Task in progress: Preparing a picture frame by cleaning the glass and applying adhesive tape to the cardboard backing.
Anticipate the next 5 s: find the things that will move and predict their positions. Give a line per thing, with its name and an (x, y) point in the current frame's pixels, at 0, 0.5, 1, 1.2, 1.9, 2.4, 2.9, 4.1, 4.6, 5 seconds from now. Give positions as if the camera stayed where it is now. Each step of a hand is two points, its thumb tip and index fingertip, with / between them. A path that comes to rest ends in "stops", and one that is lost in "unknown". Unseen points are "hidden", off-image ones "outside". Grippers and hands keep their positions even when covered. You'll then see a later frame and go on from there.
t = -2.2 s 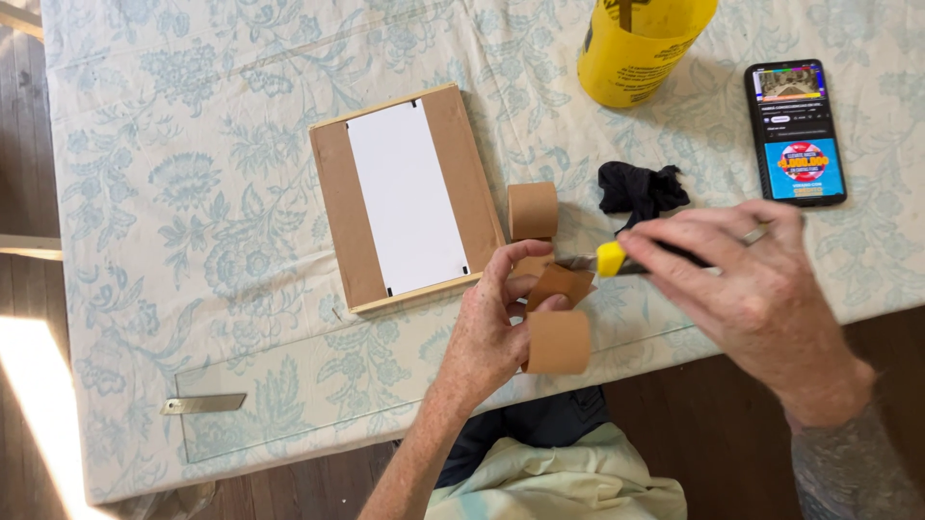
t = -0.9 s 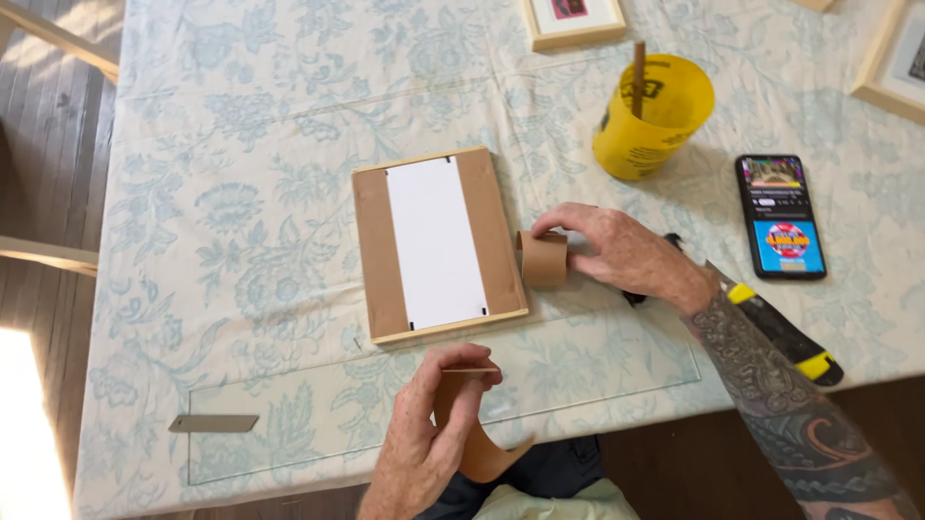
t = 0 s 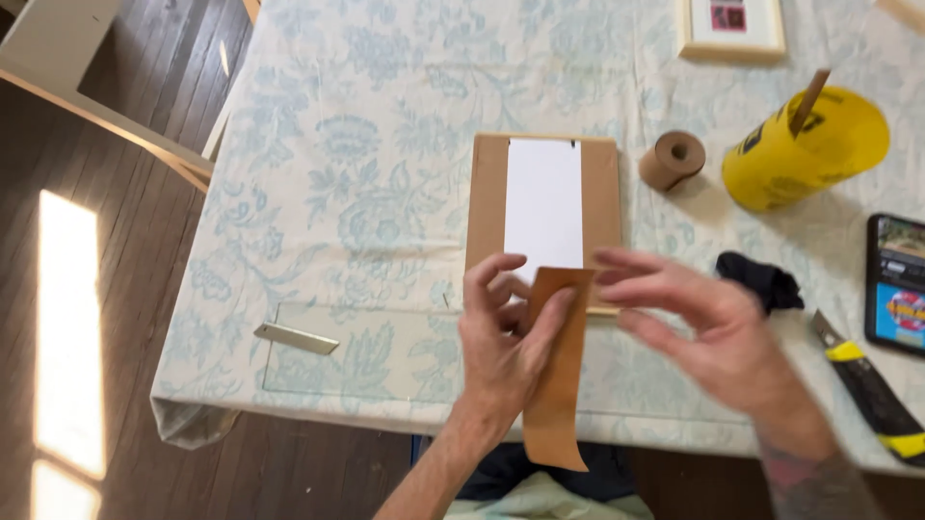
strip of brown paper tape: (556, 368) (589, 357) (605, 375) (579, 345) (663, 436) (571, 348) (559, 365) stops
foam brush with wooden handle: (808, 104) (808, 104) (808, 104) (808, 104) (808, 104) (808, 104) (808, 104) (878, 125) (924, 111) (837, 326)
left hand: (565, 297)/(522, 266) (560, 306)/(600, 293) (558, 302)/(564, 297) (518, 291)/(525, 296) (668, 349)/(676, 330) (498, 320)/(493, 321) (668, 290)/(652, 198) (798, 208)/(832, 108) (810, 205)/(816, 87) (636, 253)/(633, 224)
right hand: (624, 325)/(598, 301) (577, 343)/(578, 306) (667, 418)/(683, 397) (704, 397)/(718, 388) (639, 380)/(652, 363) (640, 374)/(633, 336) (824, 210)/(830, 205) (846, 127)/(887, 129) outside/(921, 126) (879, 319)/(866, 349)

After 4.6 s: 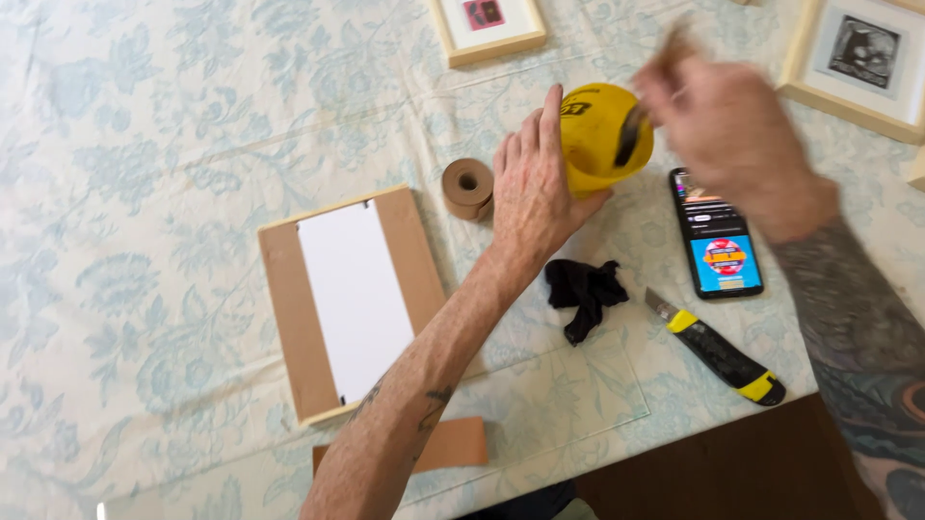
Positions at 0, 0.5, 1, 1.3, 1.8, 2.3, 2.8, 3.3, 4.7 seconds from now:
strip of brown paper tape: (434, 448) (434, 448) (368, 468) (365, 470) (401, 454) (411, 454) (398, 452) (406, 457) hidden
foam brush with wooden handle: (647, 98) (664, 310) (395, 506) outside (354, 518) (505, 463) outside (441, 518) outside
left hand: (608, 194)/(556, 92) (429, 343)/(414, 315) (329, 499)/(321, 484) (320, 497)/(316, 502) (320, 501)/(316, 491) (321, 498)/(315, 492) (316, 499)/(310, 495) (314, 502)/(311, 494) (506, 506)/(458, 484)
right hand: (650, 76)/(661, 101) (704, 281)/(702, 315) (450, 464)/(433, 464) (433, 475)/(421, 469) (391, 478)/(386, 468) (539, 425)/(536, 423) (393, 498)/(390, 483) (505, 447)/(495, 445) outside/(306, 515)

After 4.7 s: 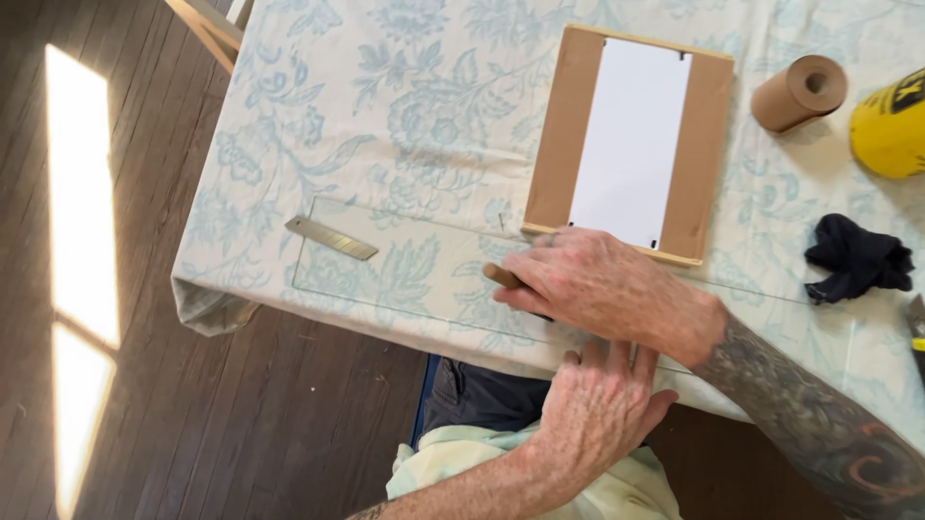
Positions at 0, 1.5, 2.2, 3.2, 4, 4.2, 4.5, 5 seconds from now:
strip of brown paper tape: hidden (650, 323) (686, 324) (650, 234) (615, 229) stops
foam brush with wooden handle: (506, 279) outside outside hidden hidden hidden hidden hidden
left hand: (668, 397)/(638, 353) (658, 341)/(682, 308) (636, 335)/(639, 265) (575, 219)/(568, 147) (542, 214)/(539, 151) stops
right hand: (493, 299)/(532, 290) outside (717, 358)/(741, 330) (724, 248)/(733, 240) (686, 249)/(690, 239) stops

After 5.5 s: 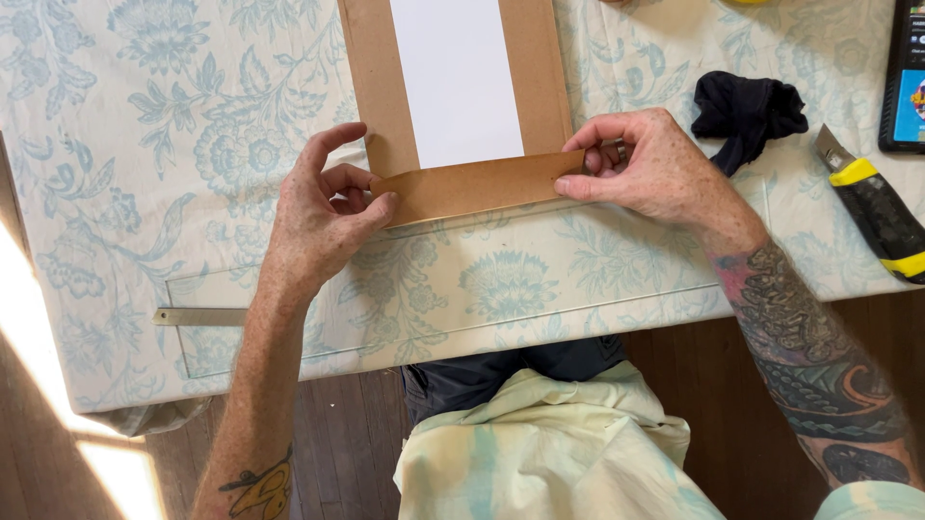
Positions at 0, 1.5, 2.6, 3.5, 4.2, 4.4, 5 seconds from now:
left hand: (390, 202)/(366, 133) (388, 199)/(370, 132) (389, 207)/(374, 137) (388, 215)/(376, 145) (384, 212)/(375, 152) (386, 211)/(372, 150) (382, 214)/(362, 152)
right hand: (558, 189)/(562, 156) (574, 183)/(586, 146) (575, 188)/(590, 145) (575, 187)/(591, 143) (575, 187)/(591, 144) (575, 188)/(590, 145) (574, 189)/(593, 153)

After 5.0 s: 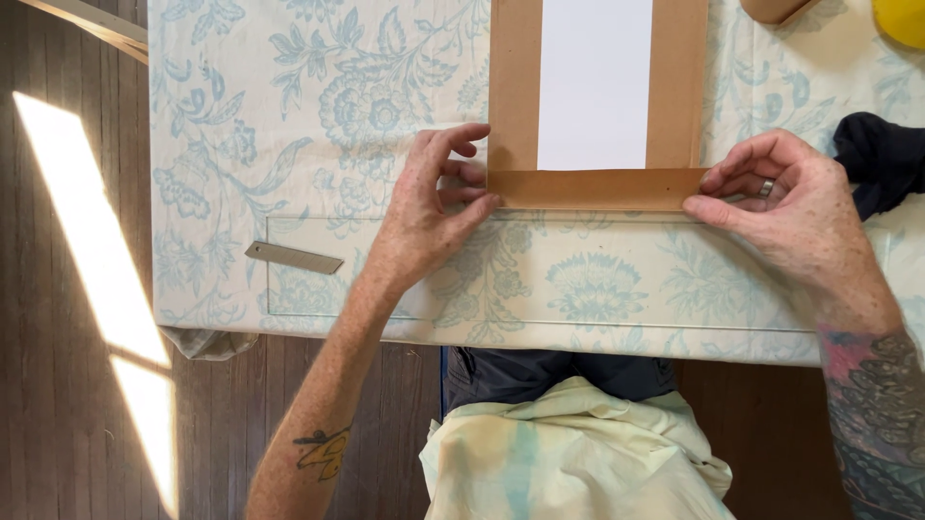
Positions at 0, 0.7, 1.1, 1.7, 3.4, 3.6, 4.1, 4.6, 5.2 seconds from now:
crumpled black cloth: (882, 159) (882, 159) (882, 159) (882, 159) (882, 159) (882, 159) (882, 159) (878, 178) (694, 225)
left hand: (488, 196)/(485, 132) (491, 195)/(488, 131) (486, 193)/(480, 133) (557, 264)/(541, 210) (923, 505)/outside outside outside outside/(862, 457) (504, 256)/(486, 229)
right hand: (687, 207)/(716, 175) (687, 208)/(725, 177) (690, 211)/(726, 189) (589, 272)/(571, 246) (694, 428)/(713, 263) (715, 504)/(698, 300) outside (893, 194)/outside (699, 223)/(682, 202)

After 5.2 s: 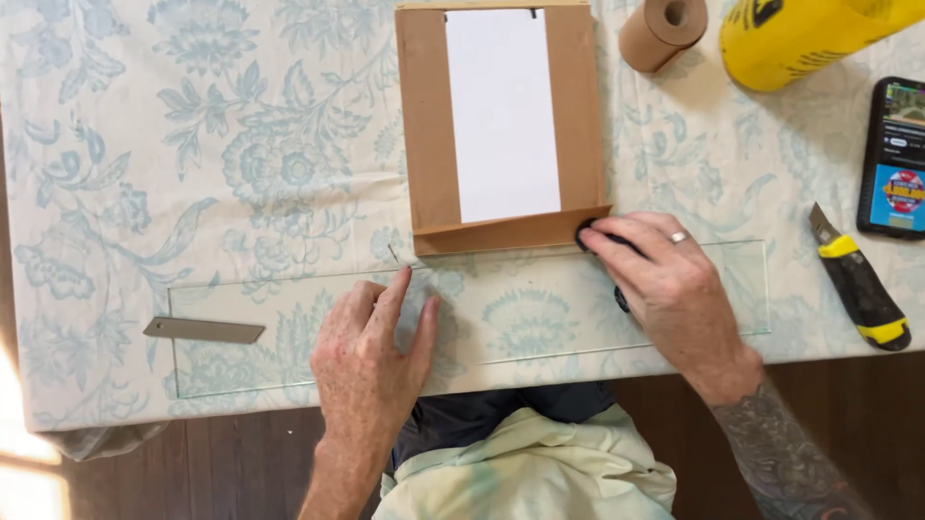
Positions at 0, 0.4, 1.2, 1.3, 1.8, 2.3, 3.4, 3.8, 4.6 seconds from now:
crumpled black cloth: (604, 246) (528, 242) (512, 246) (475, 252) (599, 247) (602, 247) (531, 233) (455, 220) (524, 213)
left hand: (430, 298)/(407, 273) (413, 307)/(387, 281) (412, 306)/(389, 281) (417, 302)/(396, 273) (434, 289)/(417, 269) (444, 287)/(416, 252) (427, 289)/(415, 252) stops
right hand: (606, 249)/(589, 230) (519, 258)/(500, 233) (493, 269)/(475, 241) (471, 269)/(451, 239) (610, 256)/(596, 225) (610, 244)/(589, 220) (545, 250)/(515, 217) (477, 244)/(438, 211) (521, 251)/(503, 202)

